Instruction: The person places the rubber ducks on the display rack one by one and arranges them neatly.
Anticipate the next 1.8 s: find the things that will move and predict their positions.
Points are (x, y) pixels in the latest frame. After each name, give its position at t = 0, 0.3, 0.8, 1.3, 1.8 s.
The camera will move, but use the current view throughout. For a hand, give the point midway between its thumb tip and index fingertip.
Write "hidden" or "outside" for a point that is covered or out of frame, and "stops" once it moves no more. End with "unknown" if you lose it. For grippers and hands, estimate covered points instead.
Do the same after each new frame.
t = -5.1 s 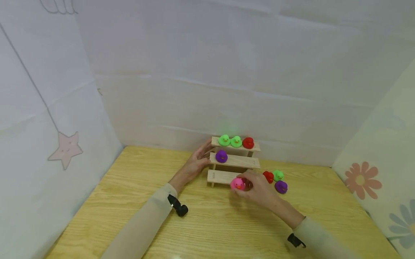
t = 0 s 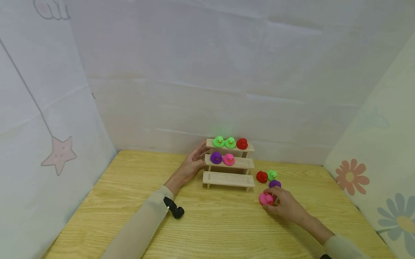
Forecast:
pink rubber duck: (267, 199) (267, 197) (266, 188) (258, 179) (250, 173)
right hand: (258, 201) (259, 199) (259, 190) (249, 180) (242, 174)

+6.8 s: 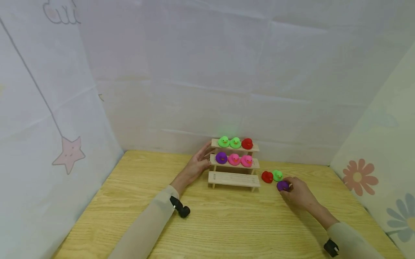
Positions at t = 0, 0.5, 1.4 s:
purple rubber duck: (283, 186) (283, 186) (275, 181)

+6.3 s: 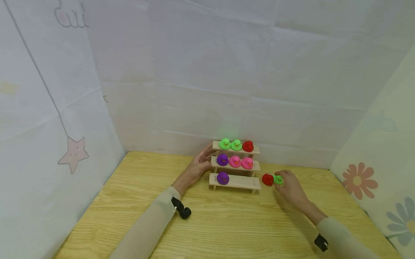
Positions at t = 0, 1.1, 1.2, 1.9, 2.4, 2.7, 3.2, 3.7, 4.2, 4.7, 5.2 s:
green rubber duck: (279, 180) (278, 178) (278, 179) (279, 177) (276, 175) (270, 177) (255, 181) (240, 179) (237, 179) stops
right hand: (270, 180) (272, 179) (272, 179) (273, 178) (270, 176) (263, 179) (248, 182) (234, 182) (230, 182) stops

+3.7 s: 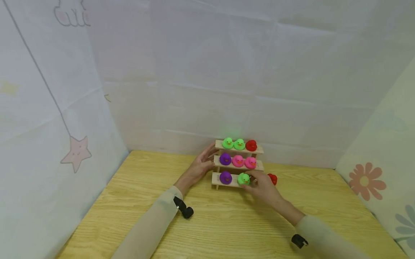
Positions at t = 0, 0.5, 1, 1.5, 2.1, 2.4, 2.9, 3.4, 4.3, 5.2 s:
right hand: (237, 182) (233, 182) (232, 182) (233, 182) (244, 183) (254, 184) (268, 180) (265, 179) (265, 180) (257, 182)

